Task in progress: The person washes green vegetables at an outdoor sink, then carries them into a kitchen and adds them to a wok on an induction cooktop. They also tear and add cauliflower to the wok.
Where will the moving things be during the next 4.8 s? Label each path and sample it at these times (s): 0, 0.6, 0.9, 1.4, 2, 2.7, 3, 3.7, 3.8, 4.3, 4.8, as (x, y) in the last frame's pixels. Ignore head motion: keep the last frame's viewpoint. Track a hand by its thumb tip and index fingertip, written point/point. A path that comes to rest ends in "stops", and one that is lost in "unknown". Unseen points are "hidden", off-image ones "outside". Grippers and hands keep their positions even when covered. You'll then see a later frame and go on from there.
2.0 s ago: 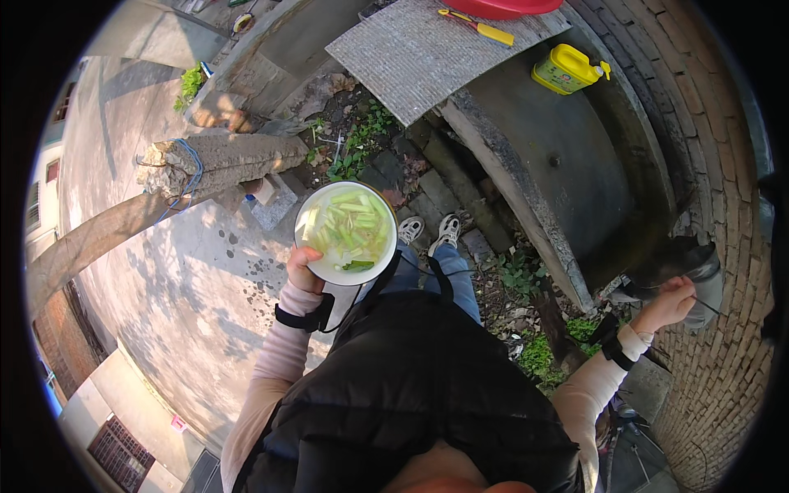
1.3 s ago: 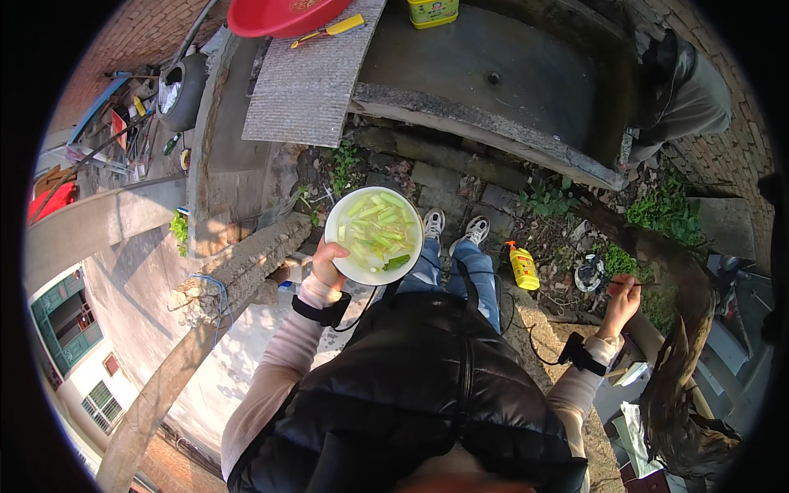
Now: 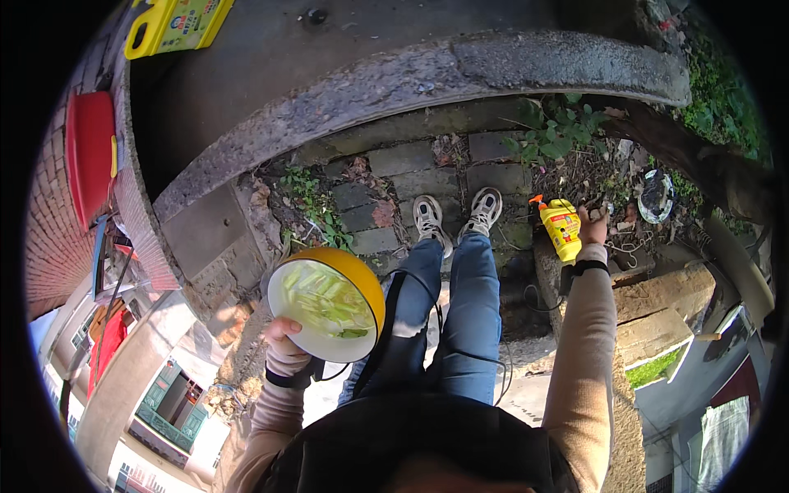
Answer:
yellow enamel bowl with white inside: (325, 304) (253, 337) (202, 338) (158, 330) (109, 259) (92, 110) (104, 54) (128, 43) (129, 44) (106, 64) (106, 64)
chopped green vegetables: (325, 301) (254, 335) (202, 336) (156, 326) (109, 255) (93, 105) (105, 56) (129, 46) (130, 48) (106, 68) (107, 66)
left hand: (294, 323)/(315, 271) (228, 370)/(234, 317) (193, 369)/(189, 320) (157, 379)/(148, 315) (110, 328)/(106, 249) (70, 197)/(94, 123) (72, 138)/(101, 76) (91, 121)/(125, 66) (93, 123)/(125, 70) (81, 141)/(109, 84) (81, 139)/(106, 84)
right hand: (584, 206)/(596, 211) (638, 210)/(625, 198) unknown

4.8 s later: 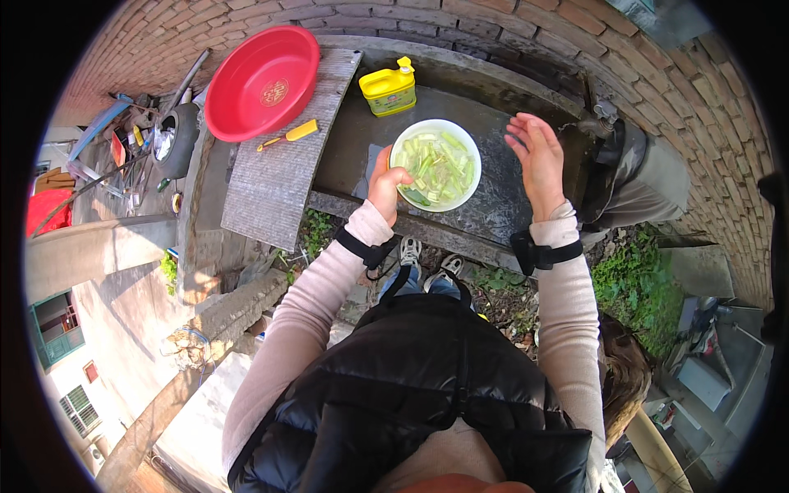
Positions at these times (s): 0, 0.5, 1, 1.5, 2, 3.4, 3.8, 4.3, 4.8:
yellow enamel bowl with white inside: (435, 165) (445, 174) (459, 175) (466, 171) (487, 157) (500, 136) (356, 203) (265, 377) (276, 472)
chopped green vegetables: (435, 168) (448, 178) (464, 179) (474, 178) (499, 171) (513, 151) (372, 202) (267, 372) (274, 470)
left hand: (406, 177)/(404, 145) (421, 179)/(417, 149) (447, 175)/(431, 149) (464, 176)/(442, 136) (496, 176)/(471, 120) (508, 168)/(492, 107) (345, 227)/(330, 196) (266, 399)/(253, 378) (286, 484)/(282, 477)
right hand: (532, 122)/(520, 116) (497, 154)/(480, 147) (502, 162)/(490, 151) (505, 167)/(498, 153) (518, 168)/(513, 152) (523, 149)/(518, 135) (360, 210)/(362, 182) (227, 370)/(223, 370) (245, 477)/(245, 476)

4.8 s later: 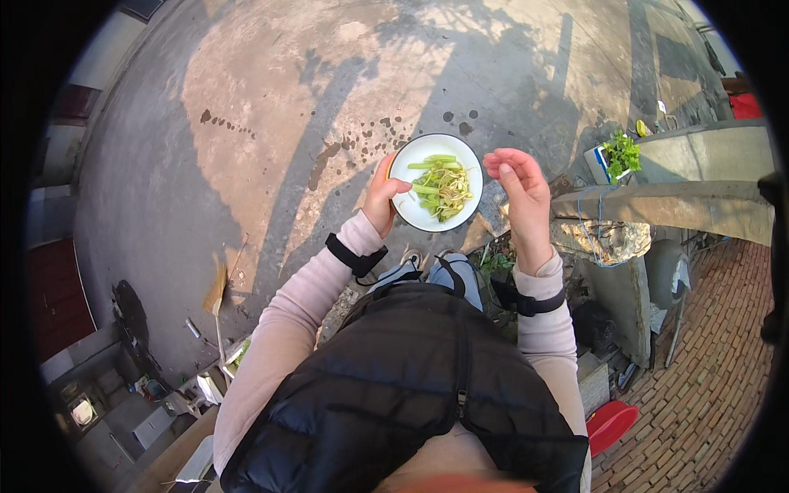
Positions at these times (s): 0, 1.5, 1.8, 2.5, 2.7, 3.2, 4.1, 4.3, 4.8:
yellow enamel bowl with white inside: (435, 182) outside outside outside outside outside outside outside hidden
chopped green vegetables: (443, 187) outside outside outside outside outside outside outside hidden
left hand: (405, 185)/(406, 151) outside outside outside outside outside outside unknown
right hand: (502, 166)/(498, 154) outside outside outside outside outside outside outside unknown

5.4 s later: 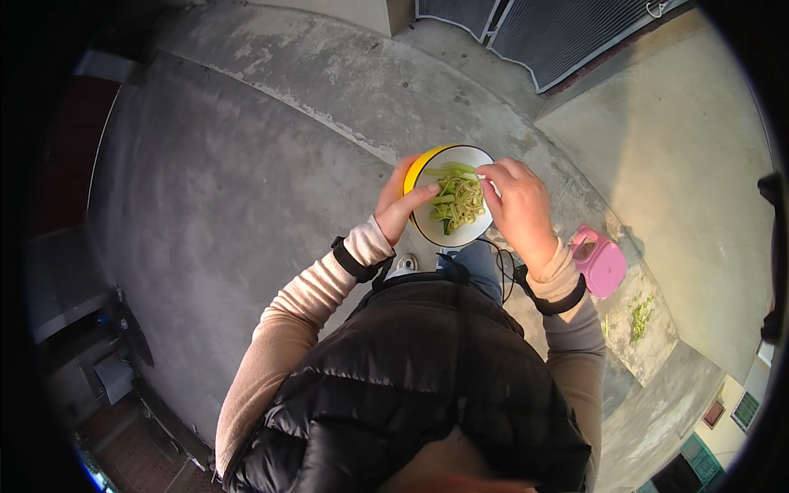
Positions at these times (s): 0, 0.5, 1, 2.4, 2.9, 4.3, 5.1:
yellow enamel bowl with white inside: (450, 196) (454, 46) outside outside hidden hidden hidden
chopped green vegetables: (456, 197) (462, 34) outside hidden hidden hidden hidden
left hand: (432, 188)/(427, 158) (437, 32)/(423, 30) outside unknown
right hand: (490, 185)/(490, 180) (466, 28)/(469, 24) (507, 21)/(496, 17) outside unknown

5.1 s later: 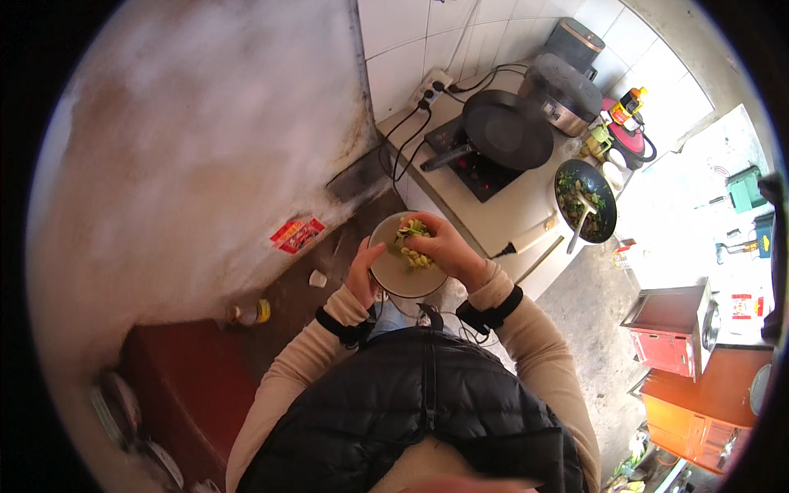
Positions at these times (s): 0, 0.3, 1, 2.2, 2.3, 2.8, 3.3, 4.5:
yellow enamel bowl with white inside: (409, 255) (412, 213) (399, 198) (407, 184) stops
chopped green vegetables: (414, 243) (437, 196) (505, 142) (499, 138) stops
left hand: (379, 245)/(387, 234) (391, 196)/(401, 193) (375, 185)/(383, 183) (386, 168)/(394, 165) (388, 169)/(395, 166) (390, 168)/(398, 165) (394, 170)/(400, 167) (386, 165)/(399, 164)
right hand: (407, 241)/(403, 226) (430, 190)/(432, 176) (518, 125)/(515, 133) (435, 184)/(420, 180) (438, 195)/(425, 191) (427, 203)/(407, 195) (436, 197)/(429, 194) (397, 217)/(410, 218)

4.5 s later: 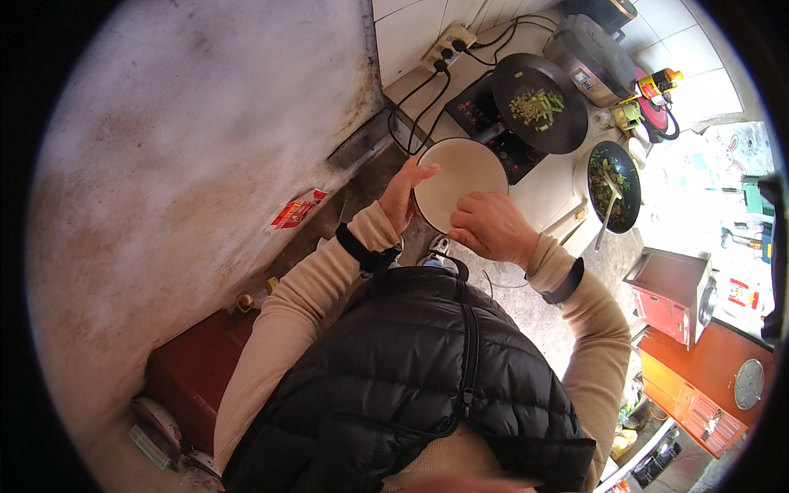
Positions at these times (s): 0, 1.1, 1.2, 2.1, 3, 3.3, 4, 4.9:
yellow enamel bowl with white inside: (460, 186) (455, 172) (458, 172) (449, 221) (552, 360) (601, 379) (655, 374) (628, 411)
left hand: (434, 166)/(444, 157) (429, 157)/(432, 148) (432, 156)/(436, 148) (429, 201)/(444, 191) (558, 354)/(563, 339) (597, 375)/(621, 371) (658, 380)/(665, 365) (633, 411)/(635, 400)
right hand: (453, 231)/(464, 227) (556, 92)/(557, 87) (564, 84)/(561, 84) (513, 235)/(512, 227) (484, 442)/(487, 437) (495, 460)/(496, 455) (520, 487)/(519, 486) (576, 485)/(575, 483)

